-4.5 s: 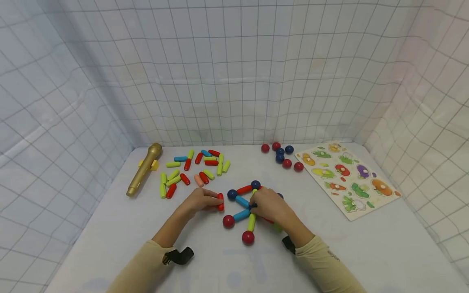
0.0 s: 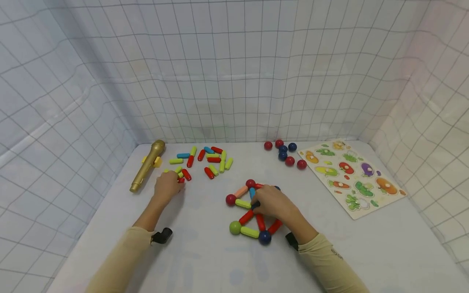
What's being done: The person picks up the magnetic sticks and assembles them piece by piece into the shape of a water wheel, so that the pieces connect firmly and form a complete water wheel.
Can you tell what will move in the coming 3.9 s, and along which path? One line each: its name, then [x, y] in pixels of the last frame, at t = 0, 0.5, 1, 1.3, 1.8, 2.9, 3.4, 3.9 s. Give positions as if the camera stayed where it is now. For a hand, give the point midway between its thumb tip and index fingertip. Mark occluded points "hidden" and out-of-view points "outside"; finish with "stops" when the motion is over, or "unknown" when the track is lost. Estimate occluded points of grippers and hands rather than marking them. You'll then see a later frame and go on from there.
magnetic stick and ball wheel: [256, 208] [255, 208] [254, 209] [254, 209] [252, 207] [245, 204] stops
red magnetic stick: [262, 186] hidden hidden hidden hidden [248, 184] stops
pink magnetic stick: [241, 191] [246, 188] [243, 190] [243, 190] [241, 188] [228, 189] stops
red magnetic stick: [180, 181] [224, 199] [230, 208] [230, 208] [229, 206] [221, 211] stops
left hand: [176, 184] [218, 196] [224, 205] [225, 205] [225, 203] [202, 206] [158, 186] [173, 180]
right hand: [245, 210] [243, 208] [242, 209] [242, 210] [241, 209] [261, 215] [261, 210] [262, 207]

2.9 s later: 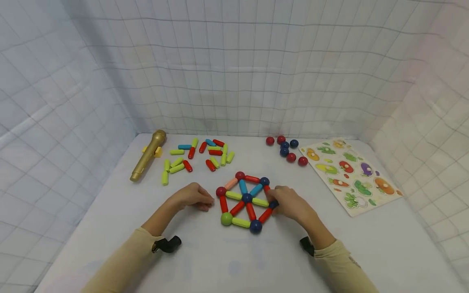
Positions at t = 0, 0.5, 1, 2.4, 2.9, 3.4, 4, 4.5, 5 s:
short lime magnetic stick: [165, 177] [167, 177] hidden [248, 193] stops
red magnetic ball: [303, 161] [303, 161] [303, 161] [303, 161] [302, 161] [254, 173] [249, 184] stops
left hand: [203, 199] [159, 177] [175, 172] [213, 193] [214, 196] [215, 196] [214, 193] [208, 166] [208, 166]
right hand: [263, 210] [262, 205] [263, 202] [271, 179] [292, 159] [246, 174] [241, 184] stops

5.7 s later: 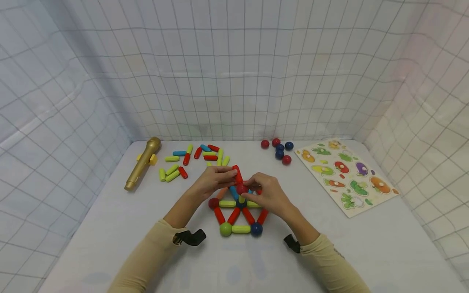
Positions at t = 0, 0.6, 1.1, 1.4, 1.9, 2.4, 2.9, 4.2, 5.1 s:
short lime magnetic stick: [210, 165] [210, 168] [219, 167] [230, 171] [230, 176] stops
red magnetic ball: [287, 160] [287, 160] [287, 160] [287, 160] [287, 160] [287, 160] [286, 156] [231, 161] [231, 167]
left hand: [227, 170] [202, 164] [213, 170] [223, 172] [220, 177] [208, 201] stops
right hand: [236, 191] [236, 192] [235, 191] [235, 192] [235, 191] [238, 186] [276, 158] [221, 161] [233, 168]

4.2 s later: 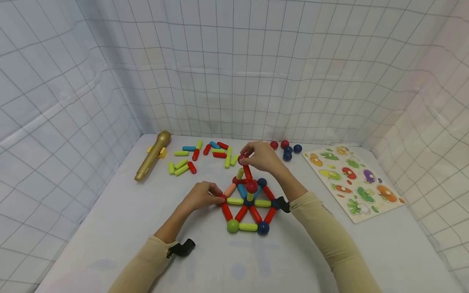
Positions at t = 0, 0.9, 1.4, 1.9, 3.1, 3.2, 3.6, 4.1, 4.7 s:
pink magnetic stick: [229, 190] [229, 190] [230, 186] [237, 182] hidden hidden [234, 184] stops
red magnetic stick: [226, 212] [226, 212] [222, 205] [222, 197] stops
red magnetic ball: [243, 160] [242, 165] [245, 164] [254, 165] stops
red magnetic stick: [192, 167] [192, 167] [192, 167] [194, 169] [239, 174] stops
short lime magnetic stick: [180, 164] [180, 164] [180, 164] [180, 164] [180, 164] [180, 164] [193, 172] [218, 174] [226, 177]
left hand: [216, 198] [216, 197] [216, 189] [191, 169] [229, 168] [228, 168] [186, 166] [209, 174] [219, 178]
right hand: [233, 159] [244, 167] [263, 211] [256, 220] unknown

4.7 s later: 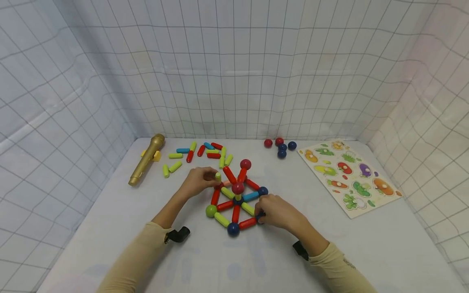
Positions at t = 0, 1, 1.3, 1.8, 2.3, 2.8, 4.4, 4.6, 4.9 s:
red magnetic stick: [253, 185] [253, 185] [253, 185] [253, 185] [253, 185] [253, 185] [260, 195] stops
red magnetic stick: [215, 198] [215, 198] [215, 198] [215, 198] [215, 198] [215, 198] [222, 187] stops
red magnetic stick: [242, 176] [242, 176] [242, 176] [242, 176] [242, 176] [242, 176] [249, 181] stops
red magnetic ball: [245, 164] [245, 164] [245, 164] [245, 164] hidden hidden [260, 172] stops
short lime magnetic stick: [218, 177] [219, 178] [219, 178] [219, 178] [219, 178] [219, 178] [231, 173] hidden hidden
dark blue magnetic ball: [281, 154] [281, 154] [281, 153] [278, 147] [222, 155] [219, 165] [234, 164] stops
long lime magnetic stick: [175, 167] [175, 167] [175, 167] [175, 167] [175, 167] [175, 167] [175, 167] [175, 167] [188, 169]
left hand: [212, 179] [206, 210] [205, 211] [204, 212] [205, 211] [205, 211] [206, 194] [201, 183] [175, 164]
right hand: [249, 219] [256, 202] [271, 154] [268, 147] [214, 155] [207, 165] [236, 230] stops

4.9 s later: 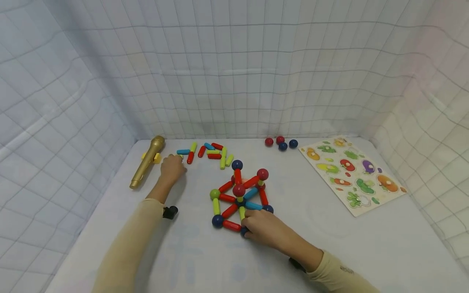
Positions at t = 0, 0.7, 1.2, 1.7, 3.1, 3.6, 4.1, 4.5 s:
long lime magnetic stick: [187, 170] [217, 175] [227, 180] stops
short lime magnetic stick: [166, 172] [166, 172] [166, 172] hidden [216, 190] stops
dark blue magnetic ball: [283, 146] [283, 146] [283, 146] [283, 146] [283, 146] [283, 146] [279, 142] [276, 138]
left hand: [176, 166] [208, 171] [216, 176] [163, 169] [209, 197] [212, 221] stops
right hand: [236, 233] [236, 233] [236, 233] [236, 233] [235, 234] [246, 218] [271, 143] [266, 140]

